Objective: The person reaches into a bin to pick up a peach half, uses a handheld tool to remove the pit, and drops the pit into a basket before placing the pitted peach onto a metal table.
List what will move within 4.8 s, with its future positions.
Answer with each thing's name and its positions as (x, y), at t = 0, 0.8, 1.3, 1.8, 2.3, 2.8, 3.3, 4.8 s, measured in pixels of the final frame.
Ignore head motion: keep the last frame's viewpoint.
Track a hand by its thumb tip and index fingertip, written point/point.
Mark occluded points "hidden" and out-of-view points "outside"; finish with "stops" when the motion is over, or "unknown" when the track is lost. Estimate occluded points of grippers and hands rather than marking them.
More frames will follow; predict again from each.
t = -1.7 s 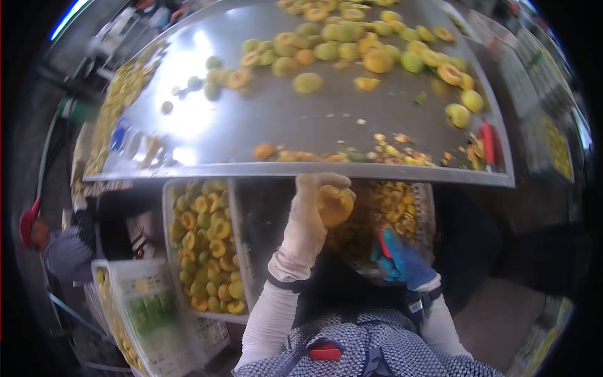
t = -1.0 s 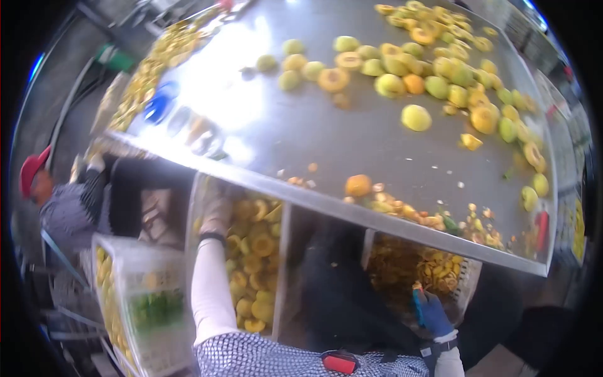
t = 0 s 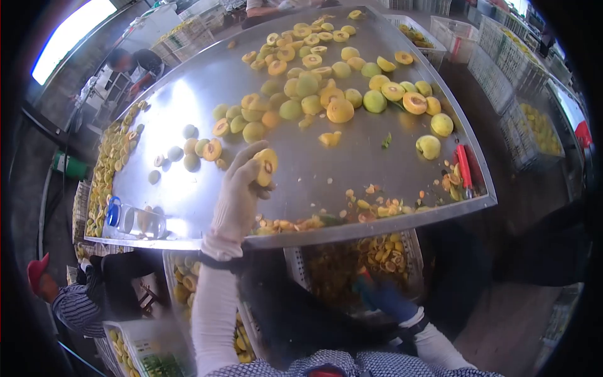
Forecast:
red-handled pitting tool: (364, 275) (353, 272) (348, 296) (364, 303) (360, 279) (352, 284) (358, 282) (347, 281)
yellow-green peach half: (266, 167) (345, 253) (358, 268) (320, 274) hidden hidden hidden hidden
yellow peach half: (212, 150) (212, 150) (212, 150) (212, 150) (212, 150) (212, 150) hidden (340, 265)
left hand: (267, 165)/(269, 155) (333, 240)/(345, 231) (357, 250)/(371, 260) (275, 262)/(323, 253) (171, 276)/(167, 275) (161, 265)/(159, 264) (221, 147)/(211, 141) (322, 250)/(340, 247)
right hand: (360, 282)/(360, 284) (351, 275)/(345, 292) (360, 285)/(341, 321) (380, 295)/(364, 327) (359, 278)/(364, 294) (347, 283)/(354, 297) (356, 284)/(360, 296) (346, 287)/(336, 300)

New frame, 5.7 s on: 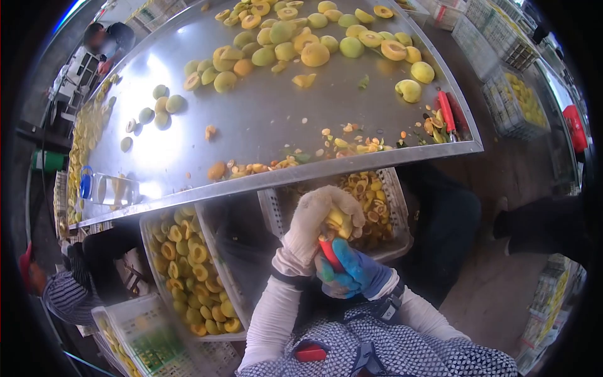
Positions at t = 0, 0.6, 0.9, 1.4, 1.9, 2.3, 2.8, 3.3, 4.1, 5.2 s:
red-handled pitting tool: (328, 251) (340, 237) (340, 232) (335, 234) (336, 232) (321, 224) (319, 214) (315, 231) (344, 246) (340, 189)
yellow-green peach half: (162, 120) (162, 120) (162, 120) (162, 120) (163, 120) (173, 143) (305, 192) (303, 217) (255, 231) hidden
green-skinned peach half: (264, 57) (264, 57) (264, 57) (264, 57) (264, 57) (264, 57) (264, 57) (264, 57) (264, 57) (267, 124)
left hand: (332, 195)/(351, 211) (168, 249)/(173, 244) (159, 223)/(156, 225) (176, 220)/(174, 218) (162, 113)/(154, 106) (145, 139)/(156, 124) (276, 183)/(298, 169) (288, 189)/(322, 187) (238, 208)/(263, 211) (248, 106)/(255, 94)
right hand: (339, 235)/(333, 274) (337, 230)/(341, 251) (337, 226)/(341, 246) (331, 236)/(337, 248) (333, 232)/(336, 245) (326, 225)/(320, 235) (319, 220)/(313, 241) (322, 227)/(318, 256) (352, 238)/(345, 269) (352, 190)/(337, 220)

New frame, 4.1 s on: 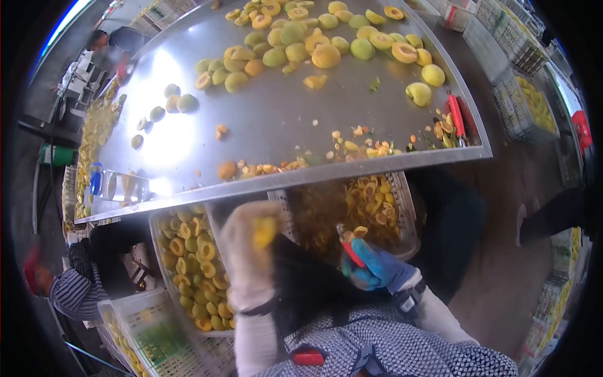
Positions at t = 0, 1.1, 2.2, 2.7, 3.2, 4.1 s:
red-handled pitting tool: (351, 249) (349, 193) (341, 230) (340, 246) (359, 222) (372, 182)
green-skinned peach half: (274, 58) (278, 127) (321, 189) (353, 218) (189, 225) hidden
large golden peach half: (325, 56) (325, 56) (325, 56) (325, 56) (325, 56) (317, 121)
left hand: (247, 210)/(272, 212) (259, 110)/(265, 97) (341, 169)/(352, 179) (331, 201)/(366, 214) (188, 222)/(176, 216) (290, 92)/(324, 87)
right hand: (359, 241)/(351, 271) (360, 194)/(344, 223) (346, 222)/(337, 256) (351, 230)/(338, 274) (365, 213)/(350, 240) (378, 189)/(364, 213)

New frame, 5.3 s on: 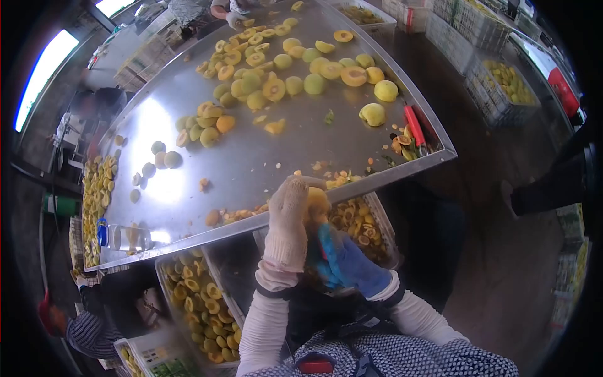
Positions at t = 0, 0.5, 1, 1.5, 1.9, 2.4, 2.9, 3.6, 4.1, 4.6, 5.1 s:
red-handled pitting tool: (322, 238) (316, 247) (314, 248) (307, 255) (330, 260) (335, 283) (329, 254) (341, 245) (328, 242) (327, 263) (336, 263)
large golden peach half: (317, 204) (308, 208) (310, 210) (332, 220) (333, 223) (238, 272) hidden hidden hidden hidden hidden
yellow-green peach half: (209, 137) (209, 137) (209, 137) (209, 137) (209, 137) (209, 137) (209, 137) (251, 211) (318, 226) (327, 227) (203, 264)
left hand: (311, 190)/(320, 188) (321, 206)/(326, 196) (322, 209)/(330, 206) (311, 200)/(330, 213) (311, 208)/(342, 207) (208, 261)/(244, 253) (197, 149)/(191, 141) (245, 203)/(238, 186) (292, 213)/(317, 200) (327, 215)/(345, 218) (169, 252)/(200, 240)
right hand: (321, 226)/(318, 257) (325, 230)/(315, 272) (326, 231)/(313, 273) (303, 271)/(293, 249) (342, 246)/(329, 287) (339, 269)/(325, 294) (325, 251)/(328, 267) (337, 245)/(332, 264) (330, 245)/(325, 267) (339, 248)/(326, 289) (337, 253)/(339, 285)

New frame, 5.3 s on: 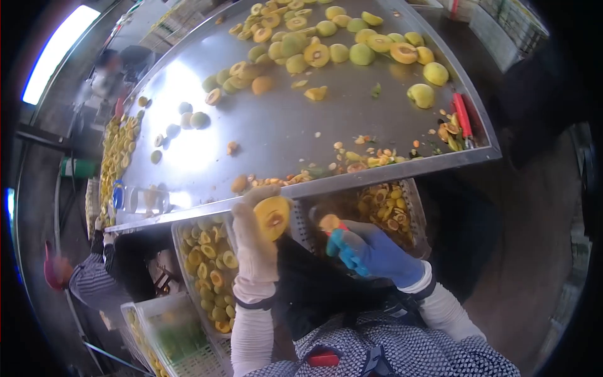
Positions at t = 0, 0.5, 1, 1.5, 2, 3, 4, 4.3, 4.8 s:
red-handled pitting tool: (331, 224) (399, 236) (381, 227) (389, 211) (372, 224) (368, 236) (348, 254) (349, 260) (351, 244)
yellow-green peach half: (271, 218) (222, 237) hidden hidden hidden hidden hidden hidden hidden
yellow peach half: (317, 55) (317, 55) (320, 46) (321, 119) (341, 204) (352, 209) (352, 232) (353, 232) hidden
left hand: (231, 206)/(271, 189) (232, 236)/(224, 227) (324, 49)/(313, 41) (327, 111)/(317, 102) (314, 189)/(335, 170) (340, 188)/(356, 183) (368, 216)/(370, 224) (339, 205)/(366, 219) (215, 171)/(207, 161)
right hand: (334, 226)/(331, 251) (396, 244)/(399, 236) (378, 237)/(383, 231) (394, 219)/(380, 224) (375, 233)/(365, 238) (375, 226)/(360, 262) (358, 243)/(343, 274) (364, 247)/(349, 282) (343, 252)/(347, 259)

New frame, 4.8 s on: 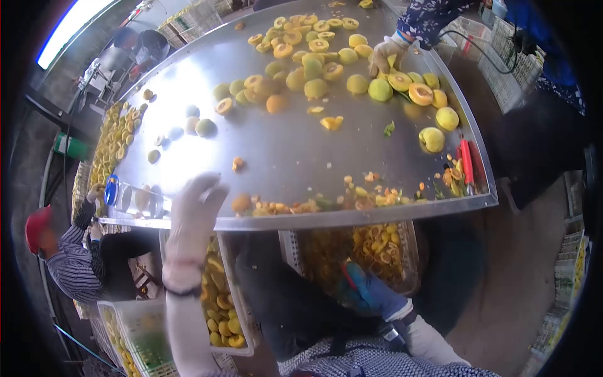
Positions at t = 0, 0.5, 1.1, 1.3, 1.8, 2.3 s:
red-handled pitting tool: (349, 275) (360, 263) (333, 241) (330, 242) (337, 265) (347, 293)
small orange peach half: (276, 104) (275, 105) (324, 222) (323, 227) (343, 236) (273, 253)
left hand: (224, 189)/(216, 177) (281, 102)/(284, 100) (298, 209)/(319, 199) (312, 215)/(325, 204) (343, 210)/(357, 229) (265, 240)/(273, 236)
right hand: (341, 283)/(343, 289) (357, 261)/(351, 280) (334, 250)/(327, 268) (333, 246)/(329, 265) (349, 252)/(330, 289) (356, 287)/(359, 312)

